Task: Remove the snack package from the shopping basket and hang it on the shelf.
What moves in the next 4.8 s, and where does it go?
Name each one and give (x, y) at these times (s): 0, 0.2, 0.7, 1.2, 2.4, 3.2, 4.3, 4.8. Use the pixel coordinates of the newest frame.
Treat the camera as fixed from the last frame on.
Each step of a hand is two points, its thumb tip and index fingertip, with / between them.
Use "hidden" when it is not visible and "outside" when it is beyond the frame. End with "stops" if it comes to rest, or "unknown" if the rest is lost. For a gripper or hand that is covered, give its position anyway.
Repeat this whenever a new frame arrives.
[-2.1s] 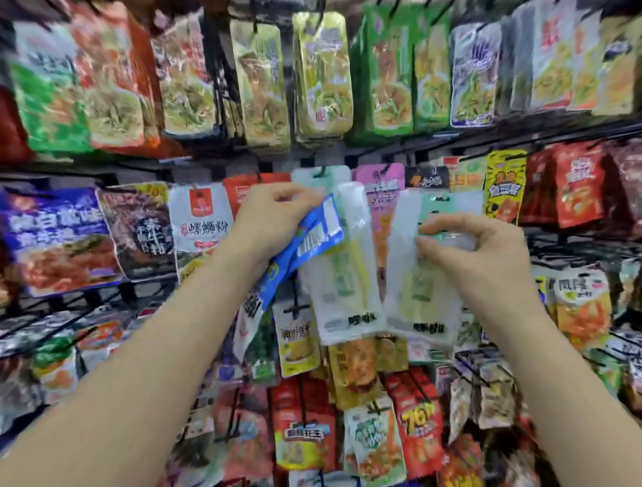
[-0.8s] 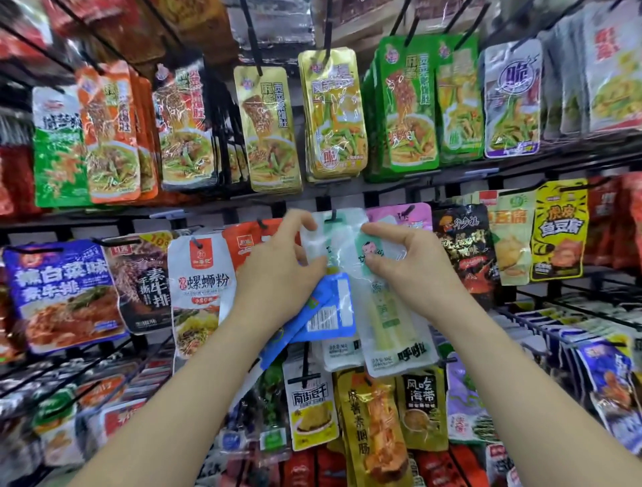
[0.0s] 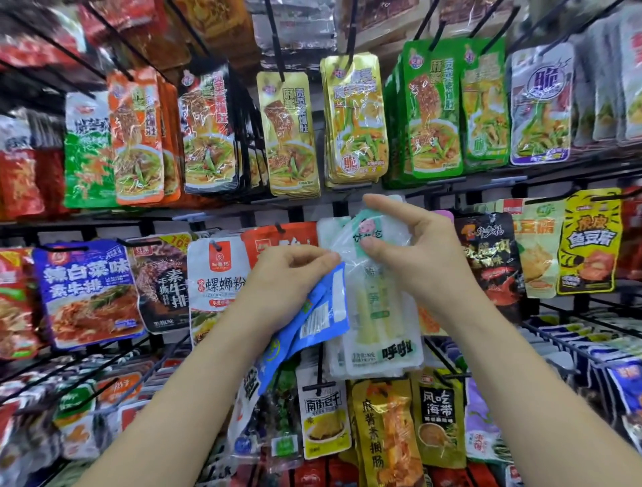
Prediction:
translucent white and green snack packet: (376, 293) (375, 298) (364, 300) (356, 291) (359, 275) stops
blue konjac snack packet: (316, 316) (321, 324) (324, 316) (324, 368) (323, 338) (403, 369) outside (168, 484)
blue konjac snack packet: (266, 370) (269, 375) (270, 370) (276, 397) (278, 396) (330, 384) outside (102, 482)
left hand: (338, 255)/(345, 265) (342, 261)/(344, 280) (331, 257)/(334, 283) (351, 307)/(318, 246) (330, 266)/(319, 276) (286, 426)/(284, 413) (149, 443)/(201, 455) (126, 387)/(144, 390)
right hand: (361, 240)/(360, 194) (362, 251)/(362, 207) (351, 237)/(349, 209) (347, 333)/(383, 236) (348, 295)/(336, 291) (386, 361)/(391, 347) outside (272, 427)/(257, 386)

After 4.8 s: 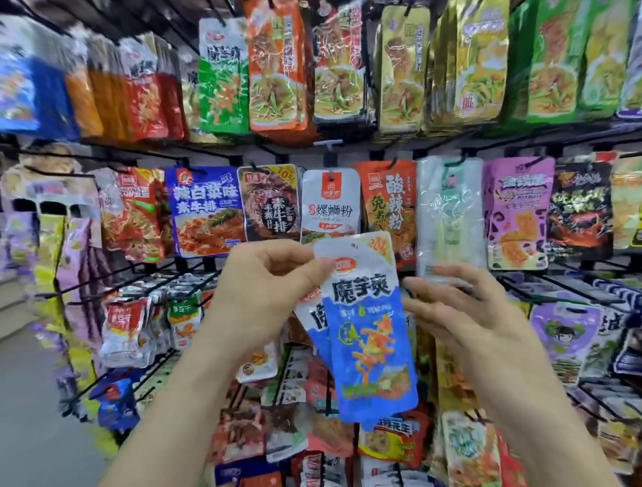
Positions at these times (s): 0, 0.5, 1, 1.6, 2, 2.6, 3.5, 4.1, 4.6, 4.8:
blue konjac snack packet: (367, 326) (259, 277) outside outside outside (12, 68) (31, 87) hidden hidden hidden
blue konjac snack packet: (317, 321) (214, 272) (48, 258) (6, 140) (30, 83) (23, 76) (44, 76) (10, 71) stops
left hand: (335, 258)/(331, 268) (235, 226)/(228, 235) outside/(2, 185) outside outside outside (31, 81)/(1, 13) outside outside outside
right hand: (420, 306)/(421, 271) (249, 218)/(248, 256) (26, 203)/(24, 205) outside outside outside (10, 21)/outside outside outside outside

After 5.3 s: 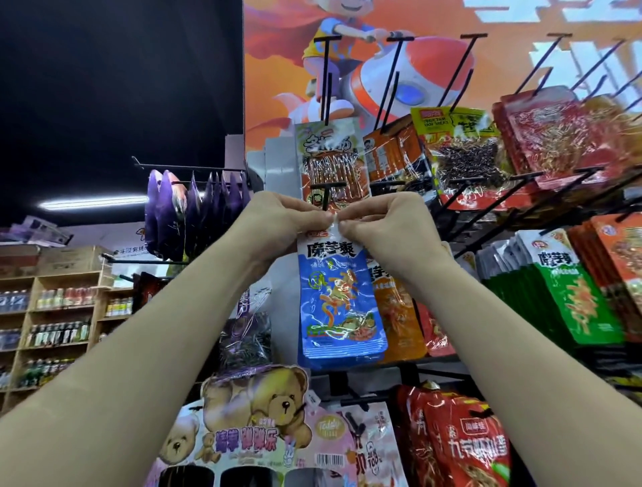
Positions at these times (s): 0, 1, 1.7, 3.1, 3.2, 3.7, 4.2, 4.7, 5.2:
blue konjac snack packet: (337, 288) (337, 301) (340, 295) hidden hidden hidden hidden hidden hidden
left hand: (333, 222)/(330, 223) (354, 318)/(319, 238) (356, 324)/(305, 269) unknown
right hand: (337, 225)/(334, 222) (335, 287)/(339, 228) (356, 319)/(343, 302) unknown

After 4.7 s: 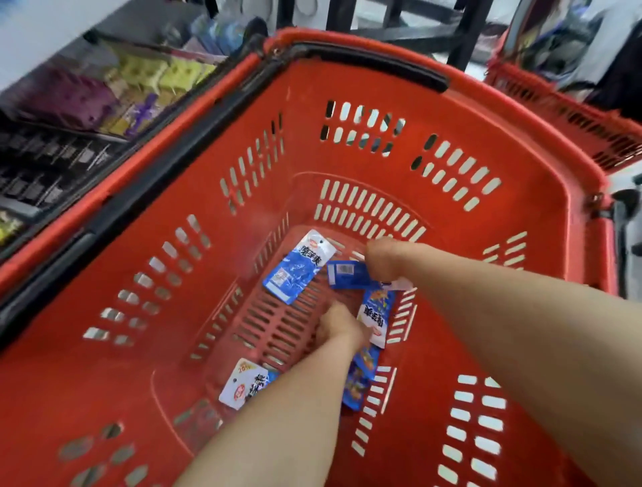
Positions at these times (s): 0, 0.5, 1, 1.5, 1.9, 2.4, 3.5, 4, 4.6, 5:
blue konjac snack packet: (375, 314) (320, 221) (365, 187) (376, 182) (405, 176) (513, 62) hidden hidden hidden hidden
blue konjac snack packet: (299, 266) (299, 266) (299, 266) (334, 268) (345, 265) (340, 75) hidden hidden hidden hidden
blue konjac snack packet: (363, 359) (305, 277) (368, 261) (391, 256) (439, 238) (483, 193) hidden hidden hidden hidden
blue konjac snack packet: hidden (299, 313) (361, 295) (390, 290) (452, 274) (426, 266) hidden hidden hidden hidden
blue konjac snack packet: (363, 275) (371, 199) (335, 215) (352, 216) (375, 214) (404, 113) hidden hidden hidden hidden
left hand: (375, 328)/(342, 309) (302, 261)/(310, 251) (345, 231)/(331, 224) (320, 288)/(314, 263) (339, 239)/(347, 220) (281, 34)/(323, 6) unknown
right hand: (373, 272)/(379, 273) (345, 188)/(370, 210) (342, 225)/(348, 220) (356, 211)/(371, 180) (385, 209)/(391, 192) (461, 105)/(418, 105) unknown

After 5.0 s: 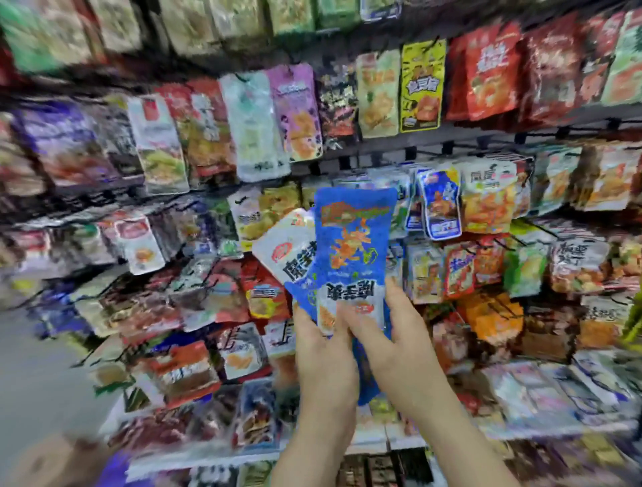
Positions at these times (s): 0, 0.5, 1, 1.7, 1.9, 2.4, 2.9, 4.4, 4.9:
blue konjac snack packet: (352, 259) (29, 270) outside outside outside outside outside outside outside
blue konjac snack packet: (294, 263) outside outside outside outside outside outside outside outside
blue konjac snack packet: (370, 379) (37, 383) outside outside outside outside outside outside outside
left hand: (345, 305)/(331, 278) (29, 317)/(10, 291) outside outside outside outside outside outside outside
right hand: (343, 309)/(340, 280) (20, 304)/(22, 297) outside outside outside outside outside outside outside

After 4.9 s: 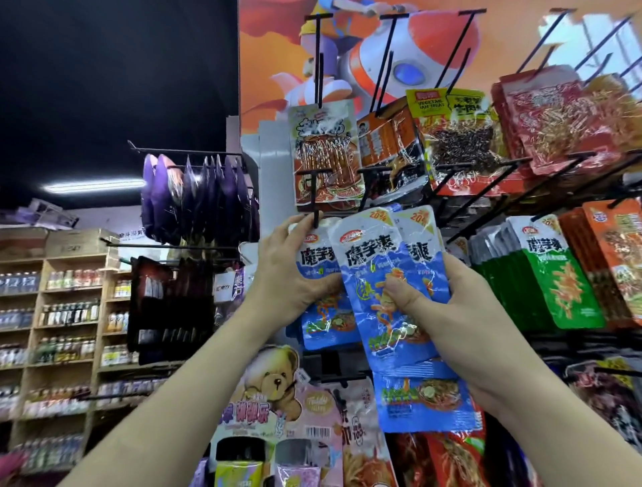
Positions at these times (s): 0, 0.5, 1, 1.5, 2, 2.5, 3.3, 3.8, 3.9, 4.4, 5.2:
blue konjac snack packet: (381, 289) (362, 291) (362, 271) (342, 268) (333, 268) (320, 283) (328, 327) (328, 327) hidden hidden hidden
blue konjac snack packet: (423, 266) (410, 269) (425, 280) (449, 282) (422, 284) (389, 304) (392, 293) (287, 261) (316, 273) (323, 271) (318, 279)
blue konjac snack packet: (423, 390) (414, 398) (433, 388) (461, 393) (448, 401) (429, 415) (421, 409) (469, 360) (470, 356) (431, 356) (402, 363)
blue konjac snack packet: hidden hidden (389, 202) (395, 226) (365, 229) (341, 244) (381, 198) (462, 243) (468, 238) (416, 234) (375, 247)
left hand: (352, 271)/(320, 216) (292, 223)/(306, 215) (331, 200)/(328, 216) (330, 195)/(325, 201) (336, 202)/(325, 210) (337, 242)/(310, 208) (401, 241)/(367, 218) (278, 201)/(283, 205) (293, 210)/(297, 213) (321, 203)/(320, 206) (318, 209)/(309, 204)
right hand: (394, 282)/(408, 235) (378, 292)/(399, 236) (423, 259)/(418, 232) (448, 252)/(436, 225) (423, 261)/(419, 232) (386, 275)/(386, 247) (372, 289)/(377, 287) (426, 307)/(446, 293) (432, 300)/(451, 288) (387, 304)/(405, 287) (381, 291)/(366, 272)

